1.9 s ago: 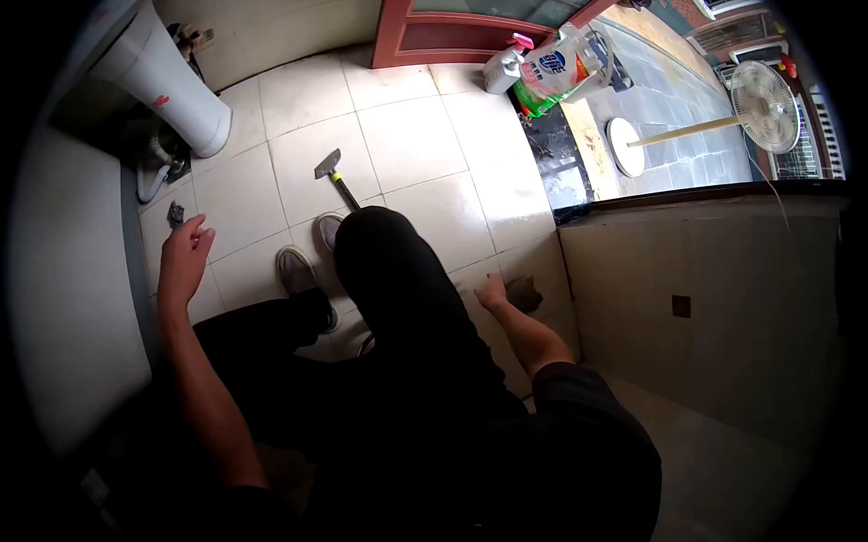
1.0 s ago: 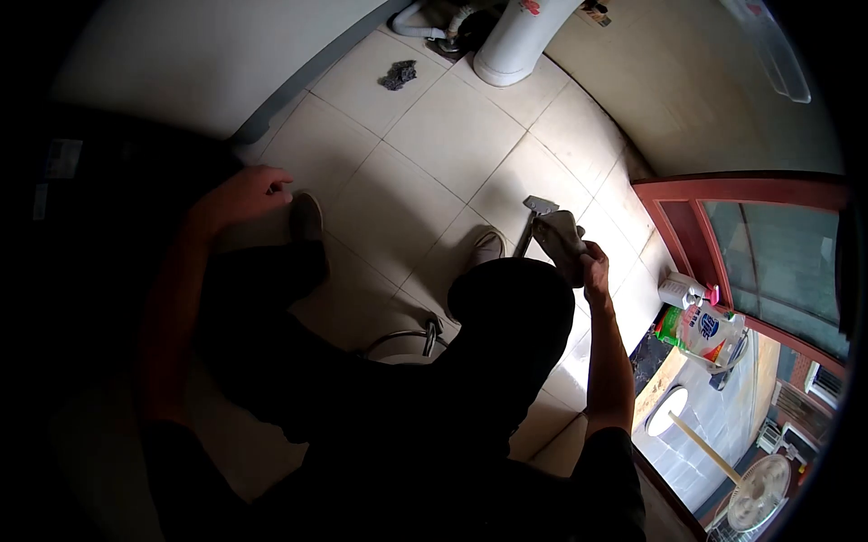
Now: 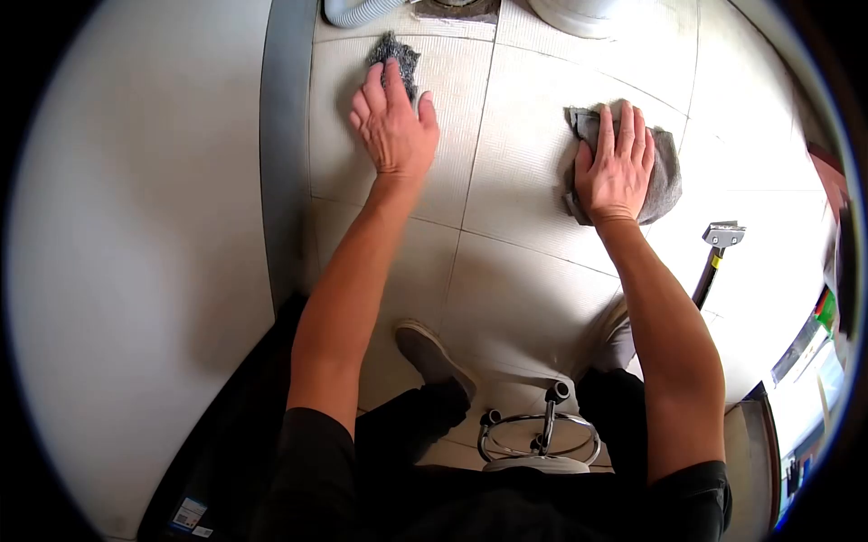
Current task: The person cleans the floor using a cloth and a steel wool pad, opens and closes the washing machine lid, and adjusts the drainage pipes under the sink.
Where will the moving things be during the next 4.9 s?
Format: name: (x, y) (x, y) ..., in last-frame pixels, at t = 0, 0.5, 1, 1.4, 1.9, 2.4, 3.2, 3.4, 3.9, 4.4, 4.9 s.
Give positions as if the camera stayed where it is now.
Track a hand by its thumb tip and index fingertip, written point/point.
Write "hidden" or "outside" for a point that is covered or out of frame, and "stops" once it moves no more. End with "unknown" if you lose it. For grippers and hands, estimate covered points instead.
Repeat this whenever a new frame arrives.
gray cleaning cloth: (624, 165) (627, 174) stops
steel wool pad: (393, 61) (343, 39) (345, 42) (368, 63) (351, 86) (350, 126) (356, 72) (360, 99) (357, 93) (351, 123) (348, 138)
left hand: (433, 97)/(398, 62) (370, 62)/(336, 41) (389, 59)/(345, 41) (410, 77)/(359, 59) (393, 98)/(345, 83) (393, 131)/(346, 117) (397, 99)/(346, 78) (403, 119)/(356, 94) (401, 117)/(354, 90) (400, 142)/(353, 113) (397, 157)/(354, 125)

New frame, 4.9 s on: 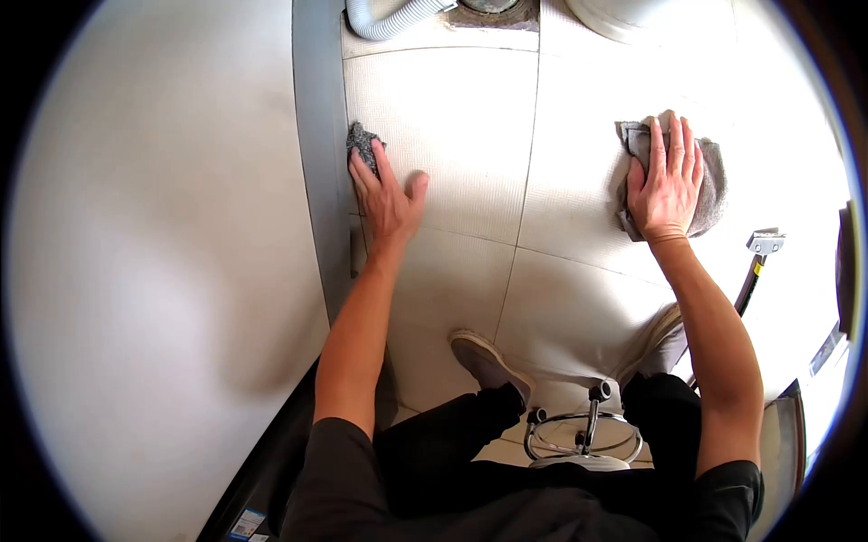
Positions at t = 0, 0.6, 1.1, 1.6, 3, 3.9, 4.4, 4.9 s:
gray cleaning cloth: (673, 179) (669, 182) (448, 119) (391, 44) (376, 249) (404, 207) (392, 292) (392, 292)
steel wool pad: (364, 144) (420, 190) (542, 267) stops
white washing machine: (176, 257) (176, 257) (176, 257) (176, 257) (176, 257) (176, 257) (176, 257) (74, 268)
left hand: (419, 161)/(369, 130) (460, 232)/(436, 196) (509, 206)/(475, 167) (411, 40)/(361, 25) (391, 248)/(360, 244) (410, 242)/(396, 215) (319, 259)/(285, 241) unknown
right hand: (641, 162)/(656, 117) (643, 160)/(654, 121) (564, 55)/(589, 22) (639, 114)/(647, 80) (636, 113)/(644, 80) (638, 112)/(642, 77) (645, 111)/(652, 73) (652, 112)/(659, 73)

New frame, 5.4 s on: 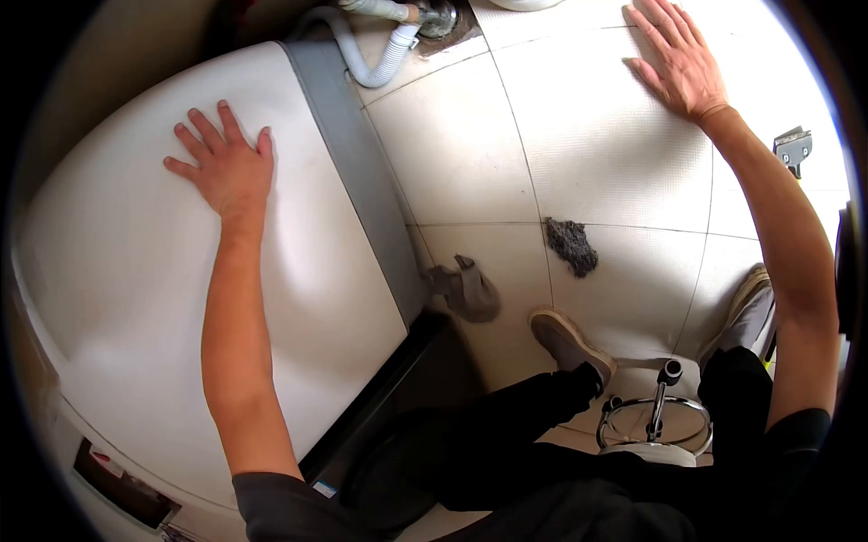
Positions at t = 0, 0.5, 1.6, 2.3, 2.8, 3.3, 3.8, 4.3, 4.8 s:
gray cleaning cloth: (464, 290) (464, 290) (466, 277) (512, 267) stops
steel wool pad: (571, 247) (571, 247) (571, 247) (520, 219) (426, 218) (402, 160) (405, 164) (429, 231) (438, 251)
white washing machine: (220, 275) (234, 266) (309, 310) stops

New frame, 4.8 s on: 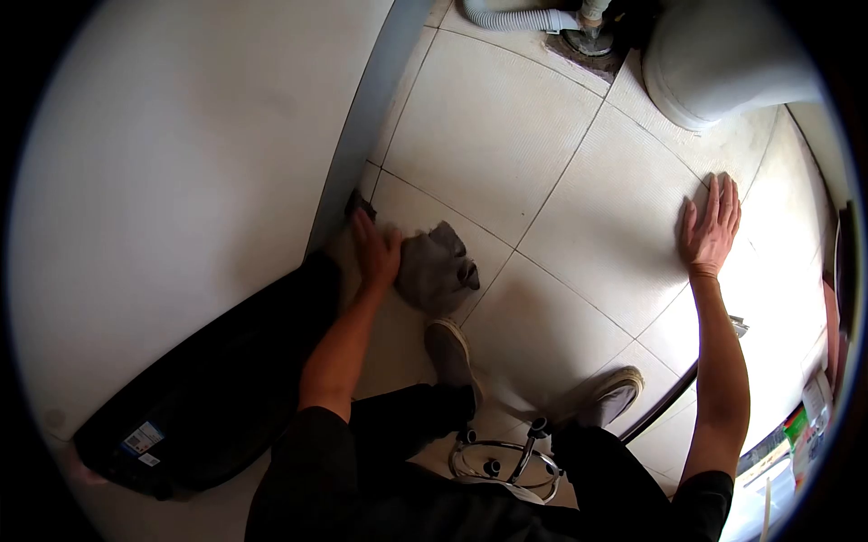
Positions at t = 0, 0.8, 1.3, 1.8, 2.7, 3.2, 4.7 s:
steel wool pad: (359, 207) outside outside (451, 20) (449, 33) (452, 3) (442, 9)
left hand: (401, 224)/(359, 206) (485, 14)/outside (468, 27)/outside (453, 44)/(445, 9) (454, 53)/(447, 18) (457, 28)/outside (468, 41)/(435, 12)
right hand: (693, 199)/(715, 173) (693, 201)/(716, 173) (693, 198)/(715, 169) (693, 199)/(716, 171) (671, 151)/(709, 149) unknown

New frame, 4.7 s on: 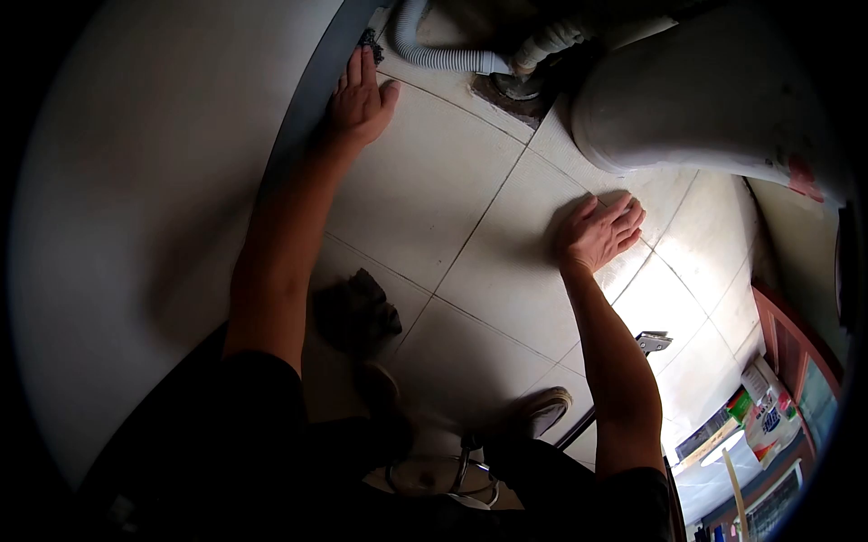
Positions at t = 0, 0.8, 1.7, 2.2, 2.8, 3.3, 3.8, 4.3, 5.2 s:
steel wool pad: (370, 47) (379, 52) (409, 81) (427, 105) (450, 111) (413, 77) (478, 109) (515, 140) (383, 140)
left hand: (393, 88)/(362, 55) (404, 90)/(389, 57) (435, 125)/(423, 87) (437, 141)/(430, 103) (444, 147)/(450, 111) (427, 110)/(422, 78) (492, 142)/(496, 112) (503, 168)/(514, 137) (373, 167)/(386, 136)

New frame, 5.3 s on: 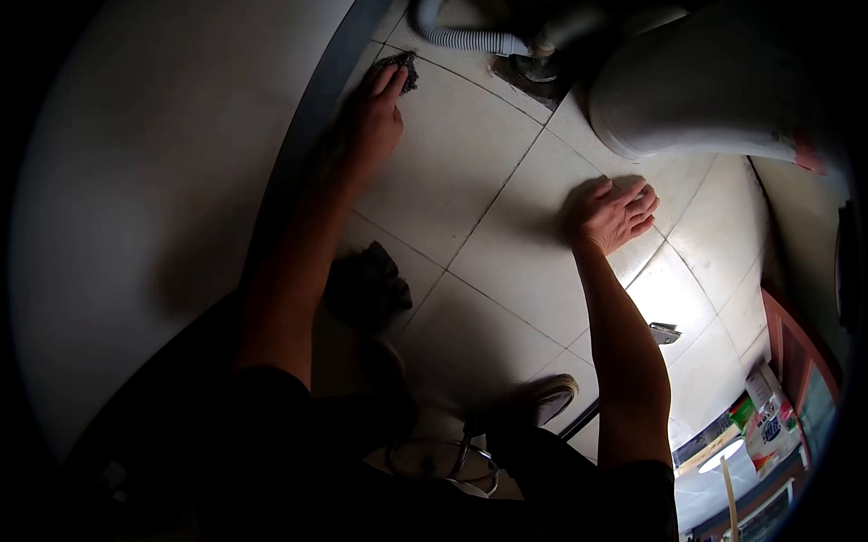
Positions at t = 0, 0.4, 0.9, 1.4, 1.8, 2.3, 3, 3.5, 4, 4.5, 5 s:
gray cleaning cloth: (368, 286) (368, 286) (368, 290) (306, 238) (352, 127) (338, 167) (397, 22) (405, 32) (404, 60) (405, 40) (398, 132)
steel wool pad: (400, 72) (477, 250) (481, 317) stops
left hand: (394, 111)/(409, 78) (445, 264)/(469, 244) (380, 316)/(377, 280) (326, 232)/(298, 215) (374, 126)/(337, 109) (365, 162)/(327, 145) (417, 35)/(391, 11) (423, 48)/(408, 14) (432, 77)/(413, 39) (433, 44)/(405, 13) (421, 163)/(399, 123)

